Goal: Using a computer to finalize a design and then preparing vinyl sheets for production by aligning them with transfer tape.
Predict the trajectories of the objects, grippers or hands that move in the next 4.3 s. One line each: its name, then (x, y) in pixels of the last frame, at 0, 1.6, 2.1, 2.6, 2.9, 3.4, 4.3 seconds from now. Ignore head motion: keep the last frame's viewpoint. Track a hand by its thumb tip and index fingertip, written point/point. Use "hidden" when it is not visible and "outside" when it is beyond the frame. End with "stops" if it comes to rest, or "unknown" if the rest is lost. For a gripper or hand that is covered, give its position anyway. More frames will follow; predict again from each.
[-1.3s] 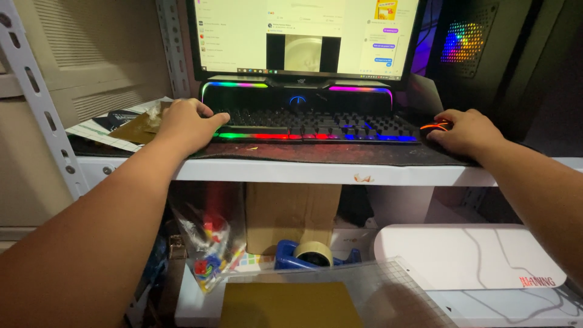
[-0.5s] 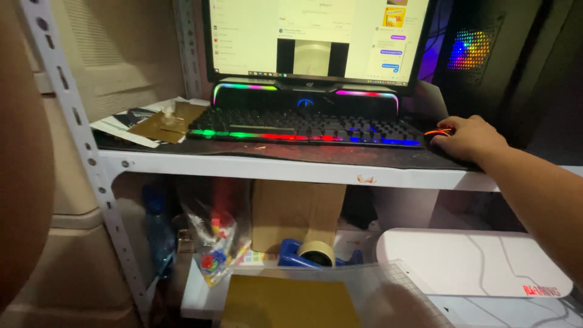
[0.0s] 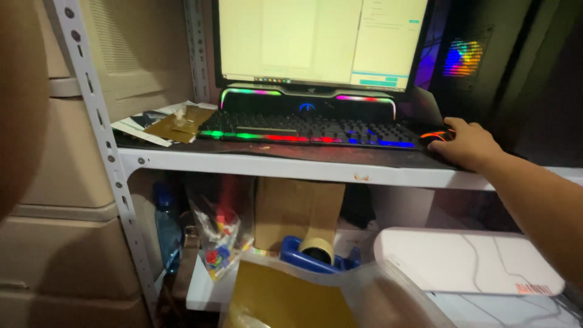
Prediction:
gold vinyl sheet: (290, 302) (274, 270) (297, 266) (346, 254) (349, 267) (362, 261) (438, 312)
clear transfer tape sheet: (351, 284) hidden hidden hidden hidden hidden outside
left hand: (236, 115)/(223, 101) (239, 223)/(242, 236) (271, 211)/(287, 215) (291, 196)/(311, 193) (294, 206)/(315, 206) (316, 220)/(319, 220) (327, 225)/(323, 222)

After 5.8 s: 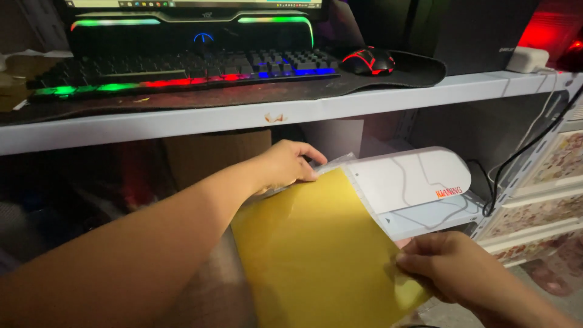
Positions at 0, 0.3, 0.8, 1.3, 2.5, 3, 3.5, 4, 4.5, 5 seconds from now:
gold vinyl sheet: (323, 255) (326, 255) (401, 244) (442, 178) (400, 218) (368, 238) (373, 224) (384, 203) (272, 262) (228, 262)
clear transfer tape sheet: (241, 260) (239, 264) (268, 267) (241, 253) (254, 293) (221, 275) (219, 271) (229, 260) (179, 319) (234, 298)
left hand: (315, 177)/(324, 166) (319, 176)/(323, 173) (299, 193)/(297, 195) (209, 189)/(214, 190) outside/(153, 319) (139, 290)/(173, 263) (133, 289)/(173, 254) (138, 302)/(161, 266) outside/(155, 310) (207, 182)/(205, 120)
right hand: (398, 258)/(405, 272) (399, 257)/(401, 268) (479, 252)/(481, 258) (509, 248)/(506, 260) (475, 240)/(473, 251) (450, 241)/(449, 251) (454, 237)/(458, 248) (461, 229)/(457, 240) (348, 254)/(353, 268) (304, 189)/(313, 206)

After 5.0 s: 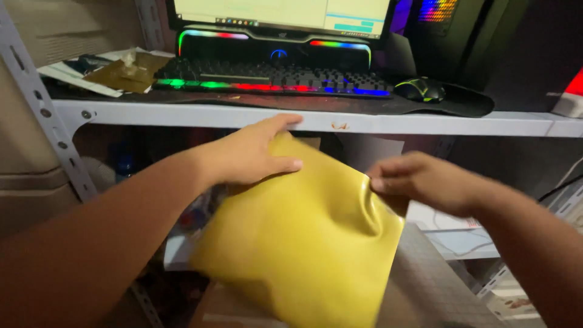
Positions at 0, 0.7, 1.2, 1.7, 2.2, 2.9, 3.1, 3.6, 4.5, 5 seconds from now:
gold vinyl sheet: (301, 232) (284, 269) (293, 255) (290, 259) (284, 262) (287, 249) (289, 248) (297, 242) (314, 231) (333, 240)
clear transfer tape sheet: (289, 271) (346, 262) (347, 255) (305, 250) (300, 254) (296, 251) (298, 252) (297, 253) (302, 270) (308, 256)
left hand: (298, 164)/(298, 118) (228, 260)/(227, 273) (239, 239)/(232, 250) (229, 252)/(222, 283) (220, 257)/(212, 271) (234, 249)/(218, 254) (242, 265)/(225, 273) (249, 265)/(242, 260) (251, 271)/(263, 248) (264, 268)/(260, 226)
right hand: (370, 185)/(376, 200) (404, 235)/(416, 245) (410, 227)/(414, 209) (332, 236)/(334, 217) (331, 248)/(335, 217) (331, 242)/(335, 215) (326, 230)/(332, 199) (334, 204)/(340, 191) (345, 224)/(334, 212) (367, 228)/(354, 214)

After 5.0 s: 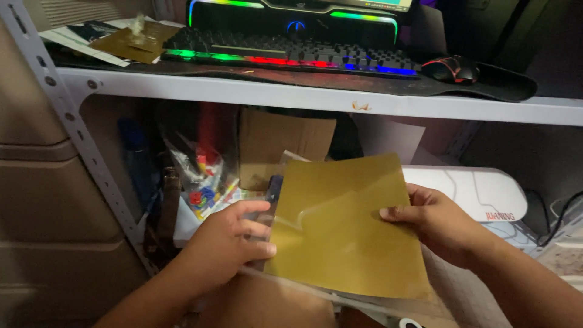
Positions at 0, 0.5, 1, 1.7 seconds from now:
clear transfer tape sheet: (319, 241) (331, 245) (330, 241) (346, 235)
left hand: (274, 251)/(270, 209) (277, 241)/(283, 213) (277, 242)/(283, 213) (283, 232)/(294, 213)
right hand: (383, 216)/(369, 201) (391, 231)/(381, 217) (391, 232)/(382, 215) (441, 210)/(447, 195)

